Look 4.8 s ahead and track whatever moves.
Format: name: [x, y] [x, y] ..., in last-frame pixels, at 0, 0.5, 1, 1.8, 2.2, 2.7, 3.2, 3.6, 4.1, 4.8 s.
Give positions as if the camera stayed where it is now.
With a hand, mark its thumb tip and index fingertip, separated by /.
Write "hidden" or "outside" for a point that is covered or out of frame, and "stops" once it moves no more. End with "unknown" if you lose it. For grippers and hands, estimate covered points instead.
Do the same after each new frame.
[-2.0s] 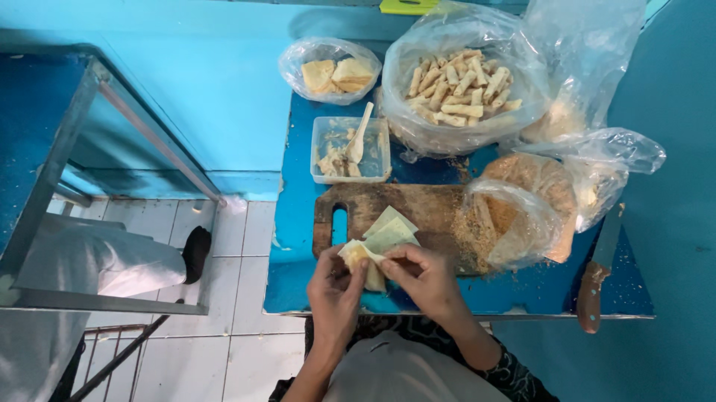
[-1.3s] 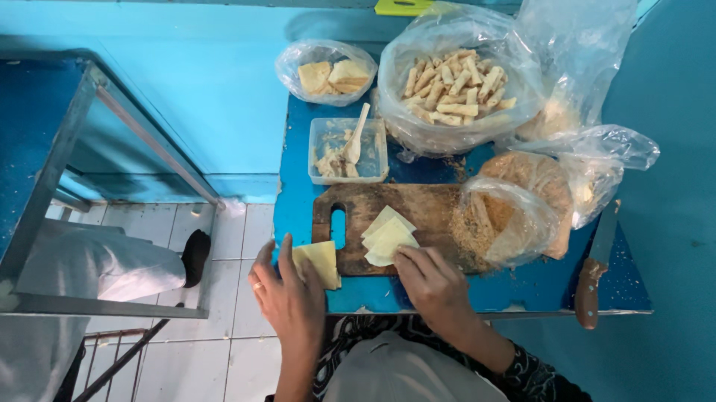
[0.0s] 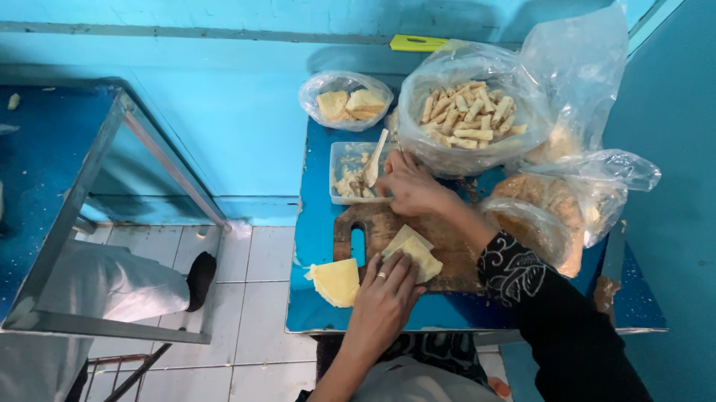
left hand: [422, 290]/[412, 265] [424, 295]/[412, 267] [424, 297]/[410, 269] [423, 297]/[409, 268] [423, 297]/[410, 270] [422, 297]/[409, 270] [420, 296]/[407, 270] [415, 293]/[401, 270] [398, 286]/[390, 268] [381, 281]/[377, 278]
right hand: [400, 201]/[387, 196] [439, 251]/[424, 237] [451, 258]/[425, 237] [432, 258]/[411, 228] [433, 252]/[419, 220] [436, 235]/[416, 220] [433, 250]/[406, 227] [446, 267]/[421, 247] [507, 254]/[496, 218] [428, 270]/[430, 261]

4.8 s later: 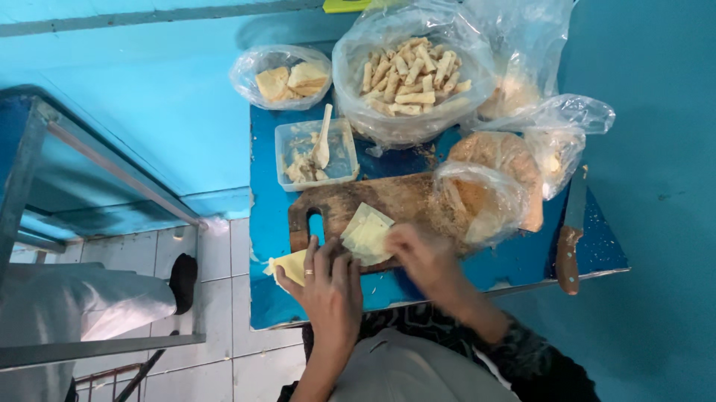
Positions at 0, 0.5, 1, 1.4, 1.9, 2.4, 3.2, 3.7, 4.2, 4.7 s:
left hand: [353, 261]/[348, 259] [359, 259]/[356, 260] [372, 253]/[368, 238] [373, 258]/[366, 244] [376, 257]/[371, 250] [376, 258]/[372, 249] [373, 261]/[367, 255] [369, 247]/[358, 244] [366, 257]/[363, 250] [367, 259]/[365, 250]
right hand: [398, 244]/[398, 234] [402, 239]/[406, 226] [397, 247]/[401, 231] [397, 250]/[401, 237] [400, 247]/[403, 241] [402, 249]/[408, 241] [395, 261]/[386, 248] [386, 241]/[388, 231] [390, 248]/[392, 237] [387, 250]/[389, 236]

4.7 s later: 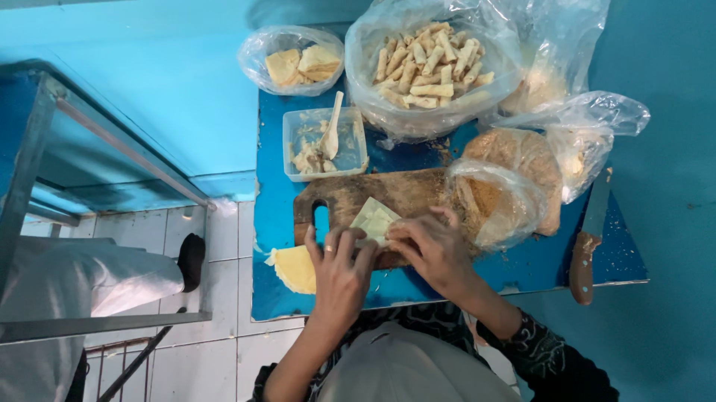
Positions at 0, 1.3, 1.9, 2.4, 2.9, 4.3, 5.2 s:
thin pale pastry wrapper: [376, 236] [379, 230] [379, 226] [377, 220] [385, 208] [376, 217] [327, 239]
left hand: [372, 252]/[371, 244] [368, 236]/[365, 229] [372, 234]/[368, 221] [378, 234]/[367, 211] [381, 233]/[366, 213] [376, 247]/[359, 209] [323, 244]/[322, 230]
right hand: [393, 245]/[396, 230] [388, 239]/[389, 231] [388, 228]/[391, 222] [390, 220]/[392, 211] [380, 187]/[398, 174] [386, 200]/[386, 203] [358, 171]/[355, 166]

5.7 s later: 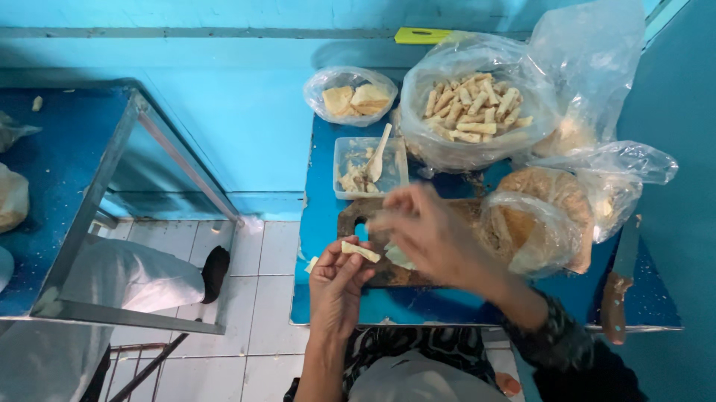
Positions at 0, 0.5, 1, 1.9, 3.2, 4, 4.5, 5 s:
thin pale pastry wrapper: [360, 251] [367, 257] [376, 219] hidden hidden hidden hidden hidden
thin pale pastry wrapper: [399, 258] [399, 258] [399, 258] [399, 258] [416, 243] stops
left hand: [357, 256]/[354, 240] [364, 260]/[360, 248] [376, 225]/[371, 214] [373, 265]/[363, 254] [394, 264]/[390, 264] [400, 257]/[397, 244] [401, 257]/[399, 252] [402, 262]/[402, 255]
right hand: [393, 237]/[377, 223] [412, 257]/[382, 246] [457, 246]/[445, 230] [506, 254]/[496, 227] [416, 266]/[415, 247] [434, 261]/[443, 252] [432, 260]/[436, 251] [419, 261]/[419, 252]

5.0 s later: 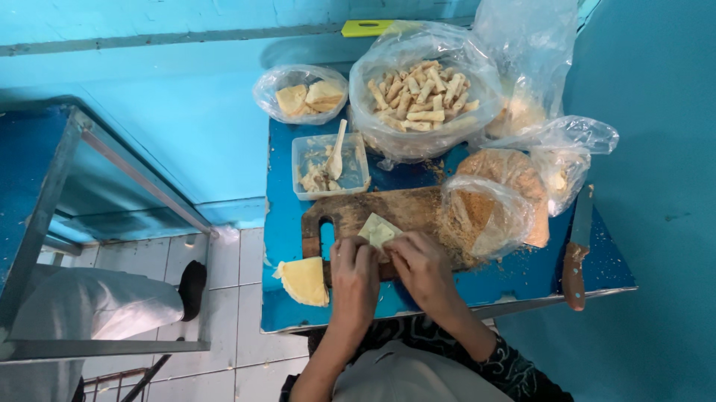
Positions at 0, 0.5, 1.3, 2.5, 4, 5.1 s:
thin pale pastry wrapper: [379, 240] [379, 235] [376, 229] [377, 218] hidden hidden
left hand: [374, 256]/[373, 250] [371, 244]/[364, 239] [369, 239]/[364, 229] [348, 231]/[342, 216] [353, 243]/[347, 223] [368, 236]/[367, 218]
right hand: [391, 253]/[390, 244] [384, 246]/[392, 239] [386, 232]/[392, 225] [381, 207]/[390, 198] [479, 226]/[470, 204] [393, 233]/[398, 228]

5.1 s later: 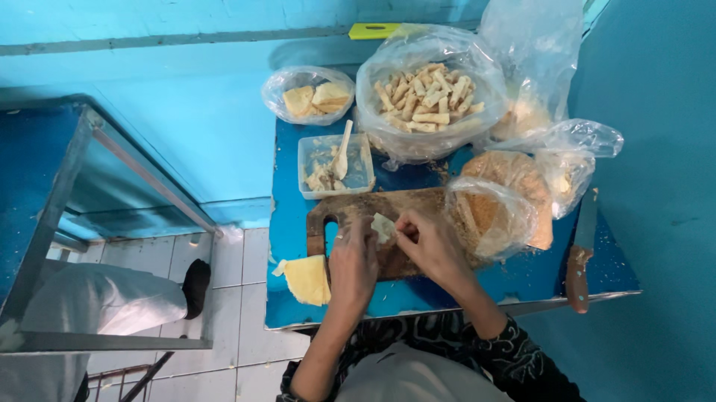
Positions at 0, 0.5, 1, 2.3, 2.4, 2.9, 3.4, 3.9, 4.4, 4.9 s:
thin pale pastry wrapper: [381, 228] [378, 227] [377, 226] [375, 222] [376, 219] [374, 218] [375, 217] [373, 217] [380, 210] [381, 216]
left hand: [371, 236]/[371, 218] [372, 242]/[371, 235] [368, 249]/[371, 238] [367, 226]/[364, 218] [369, 227]/[365, 221] [367, 222]/[364, 213] [365, 226]/[363, 218] [342, 239]/[349, 205] [288, 271]/[278, 260] [312, 273]/[294, 254]
right hand: [396, 234]/[401, 229] [390, 236]/[393, 228] [394, 242]/[388, 237] [382, 231]/[386, 220] [382, 231]/[386, 222] [382, 223]/[387, 215] [382, 226]/[383, 219] [378, 209]/[384, 203] [379, 216]/[386, 203] [386, 216]/[388, 202]

